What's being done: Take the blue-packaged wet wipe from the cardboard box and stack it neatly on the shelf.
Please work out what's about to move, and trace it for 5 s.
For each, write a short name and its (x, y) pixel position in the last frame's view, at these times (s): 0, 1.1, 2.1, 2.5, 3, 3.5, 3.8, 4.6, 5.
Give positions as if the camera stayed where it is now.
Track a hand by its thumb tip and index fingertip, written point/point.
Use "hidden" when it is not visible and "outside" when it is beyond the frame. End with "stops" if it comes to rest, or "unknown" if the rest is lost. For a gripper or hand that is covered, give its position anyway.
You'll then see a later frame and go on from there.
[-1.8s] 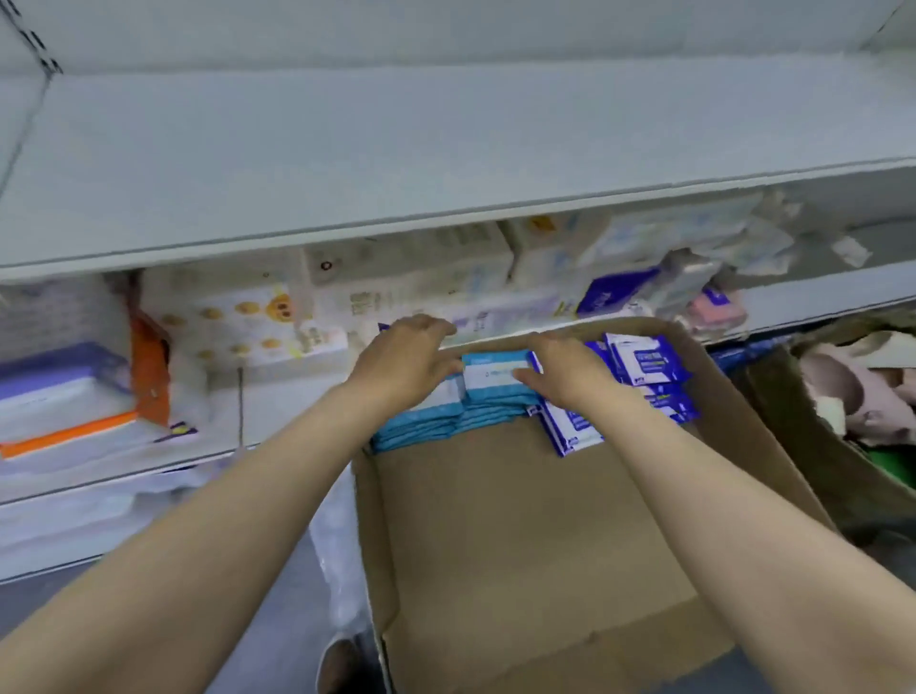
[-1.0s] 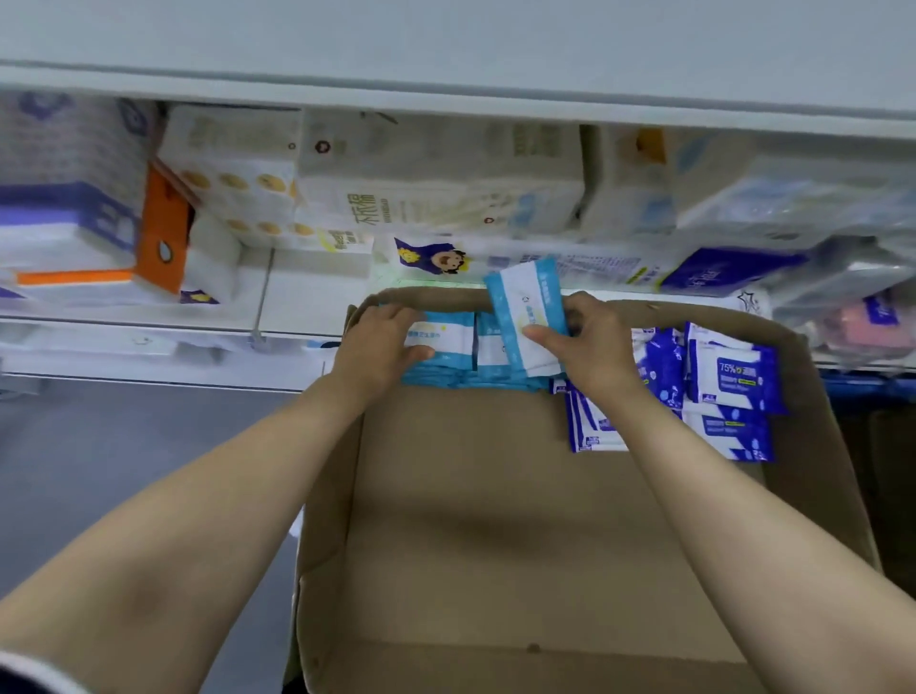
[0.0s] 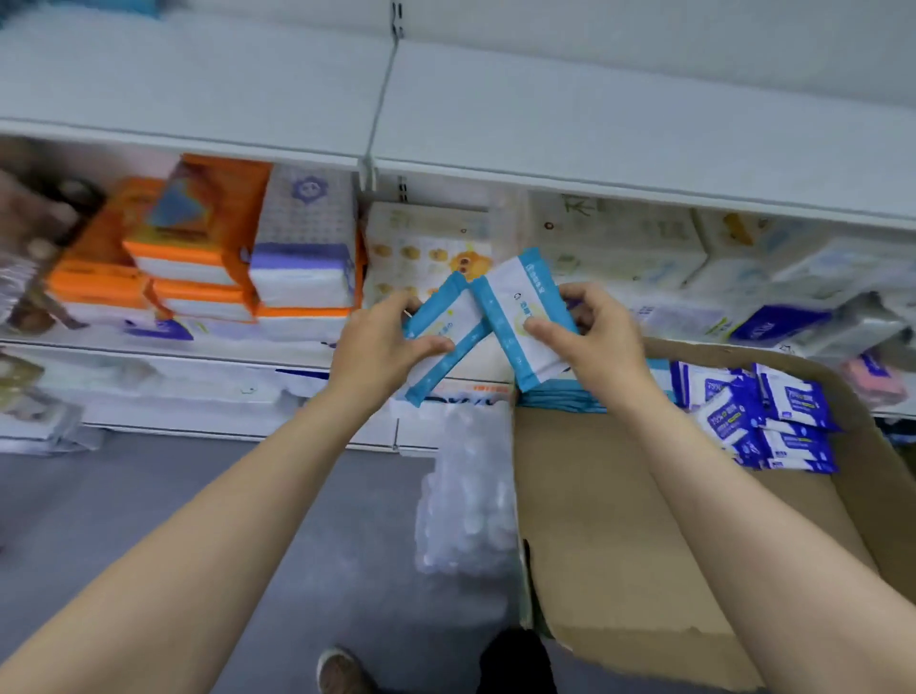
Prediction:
teal and white wet wipe pack: (525, 318) outside outside outside outside outside outside stops
teal and white wet wipe pack: (444, 338) (32, 1) outside hidden hidden hidden hidden hidden hidden
left hand: (454, 341)/(425, 318) (35, 3)/outside outside outside outside outside outside (631, 336)/(617, 301) (602, 370)/(595, 341)
right hand: (526, 321)/(546, 297) outside outside (91, 11)/outside (105, 9)/outside outside outside (706, 367)/(724, 341) (658, 389)/(663, 360)

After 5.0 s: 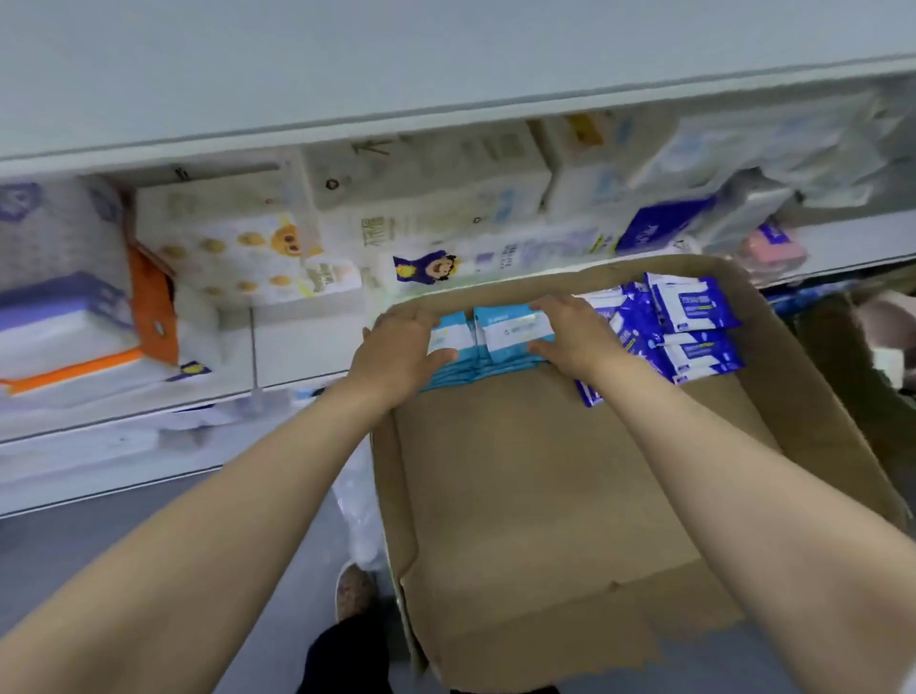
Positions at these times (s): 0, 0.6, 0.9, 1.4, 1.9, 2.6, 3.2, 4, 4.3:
teal and white wet wipe pack: (515, 329) (520, 318) (534, 343) (434, 335) outside outside outside outside outside
teal and white wet wipe pack: (445, 338) (437, 342) (443, 344) (357, 353) outside outside outside hidden hidden
left hand: (454, 348)/(445, 310) (443, 350)/(417, 324) (445, 350)/(415, 326) (350, 357)/(313, 346) outside outside outside outside outside
right hand: (532, 346)/(534, 307) (520, 328)/(540, 311) (529, 344)/(548, 333) (429, 337)/(454, 318) outside outside outside outside outside

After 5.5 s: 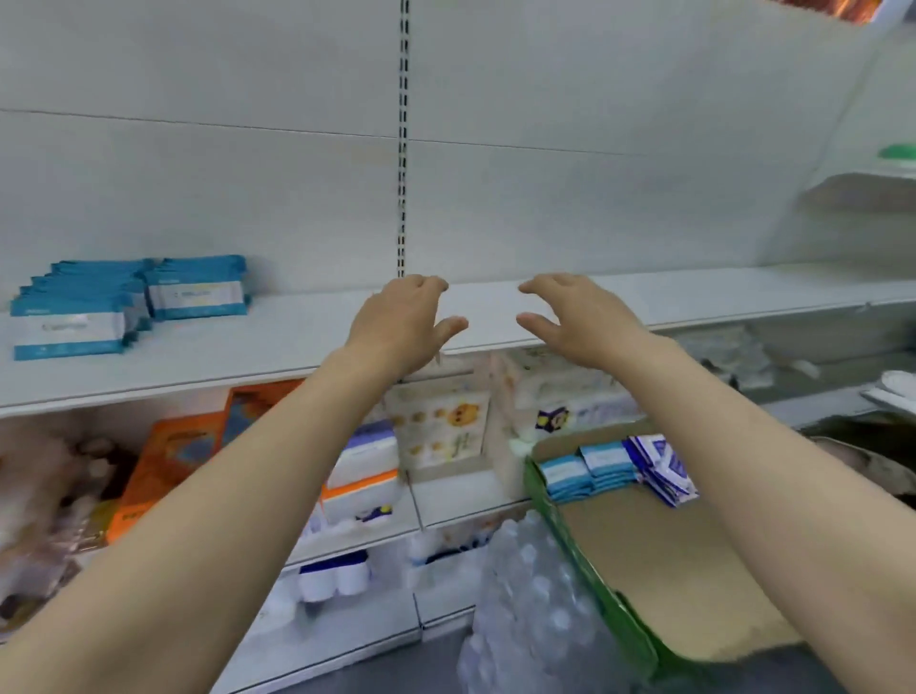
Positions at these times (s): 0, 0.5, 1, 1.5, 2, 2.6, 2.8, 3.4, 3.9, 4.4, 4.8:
teal and white wet wipe pack: (605, 456) (605, 456) (605, 456) (603, 457) (608, 454) (633, 442) (631, 425) (462, 380) (289, 293) (227, 243) (193, 236)
teal and white wet wipe pack: (563, 469) (563, 469) (563, 469) (563, 469) (564, 472) (569, 468) (570, 458) (397, 438) (239, 352) (191, 312) (205, 303)
left hand: (464, 316)/(442, 280) (648, 367)/(631, 335) (619, 421)/(602, 404) (583, 460)/(562, 449) (580, 468)/(557, 460) (581, 467)/(563, 468) (584, 452)/(570, 455) (414, 443)/(390, 424) (243, 352)/(218, 337) (181, 310)/(170, 290) (189, 297)/(178, 272)
right hand: (521, 313)/(523, 286) (687, 368)/(683, 336) (654, 420)/(651, 408) (618, 464)/(606, 445) (614, 462)/(614, 444) (627, 439)/(634, 440) (623, 424)/(630, 421) (454, 379)/(463, 367) (290, 302)/(303, 282) (247, 258)/(259, 240) (241, 258)/(248, 240)

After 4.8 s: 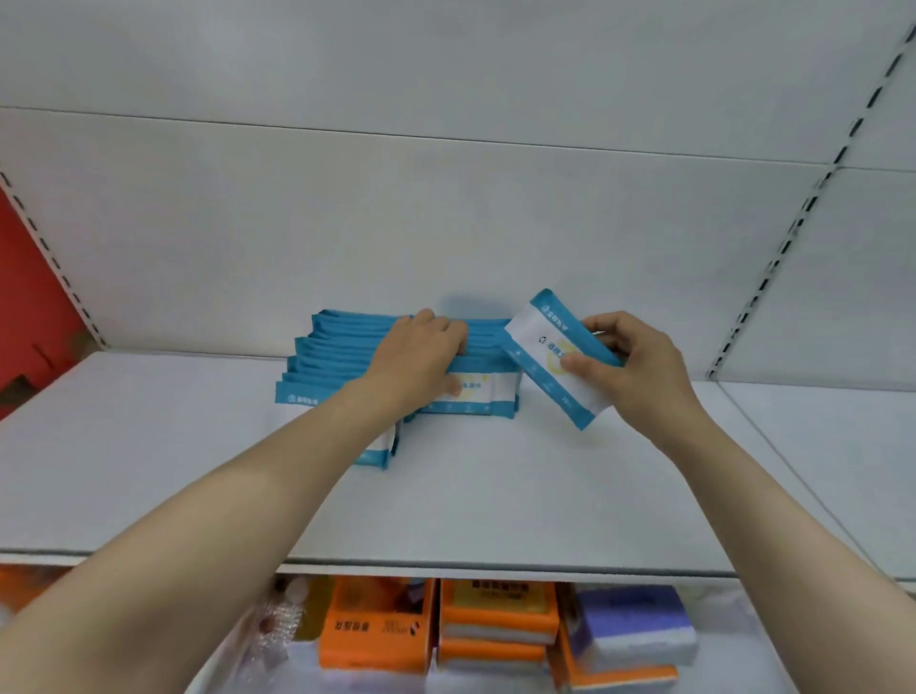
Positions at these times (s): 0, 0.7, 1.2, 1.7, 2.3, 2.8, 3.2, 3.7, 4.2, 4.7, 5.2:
teal and white wet wipe pack: (560, 358) (459, 394) (458, 396) (471, 403) (489, 414) stops
left hand: (459, 382)/(455, 350) (413, 367)/(392, 331) (412, 365)/(391, 333) (527, 388)/(481, 357) unknown
right hand: (561, 356)/(575, 329) (463, 413)/(463, 350) (467, 415)/(466, 344) (603, 400)/(613, 348) unknown

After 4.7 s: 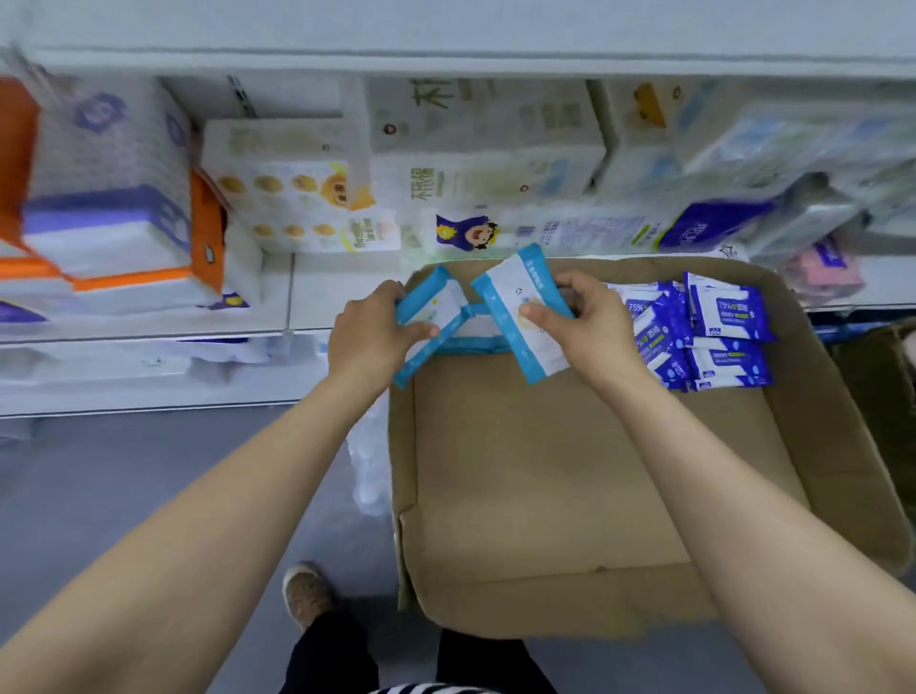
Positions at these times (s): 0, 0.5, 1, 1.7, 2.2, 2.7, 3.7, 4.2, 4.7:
teal and white wet wipe pack: (527, 313) outside outside outside outside outside hidden hidden hidden
teal and white wet wipe pack: (429, 323) outside outside outside outside hidden hidden hidden hidden
left hand: (437, 322)/(405, 307) outside outside outside outside outside outside unknown
right hand: (524, 306)/(538, 291) outside outside outside outside outside outside unknown

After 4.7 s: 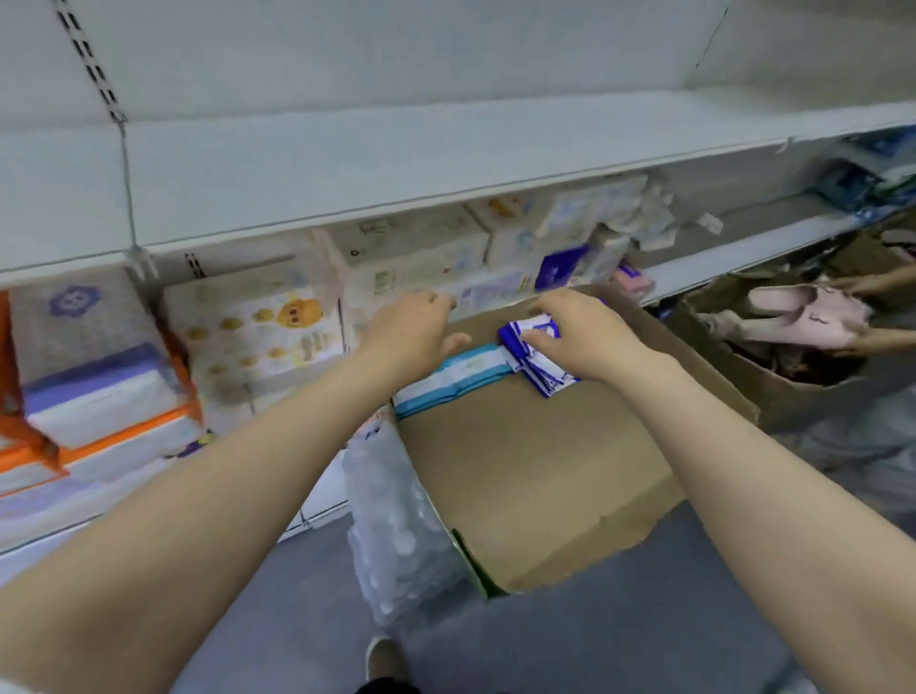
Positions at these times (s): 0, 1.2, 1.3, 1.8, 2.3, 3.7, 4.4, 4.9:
teal and white wet wipe pack: (474, 365) (472, 372) (470, 366) (504, 361) (427, 354) outside outside outside
teal and white wet wipe pack: (422, 388) (422, 388) (428, 383) (439, 386) (363, 401) outside hidden hidden
left hand: (469, 334)/(449, 306) (438, 384)/(414, 366) (439, 384)/(413, 367) (450, 390)/(427, 388) (374, 394)/(345, 402) outside outside outside
right hand: (523, 331)/(531, 313) (483, 373)/(481, 350) (483, 370)/(485, 354) (504, 360)/(514, 351) (422, 354)/(435, 334) outside outside outside

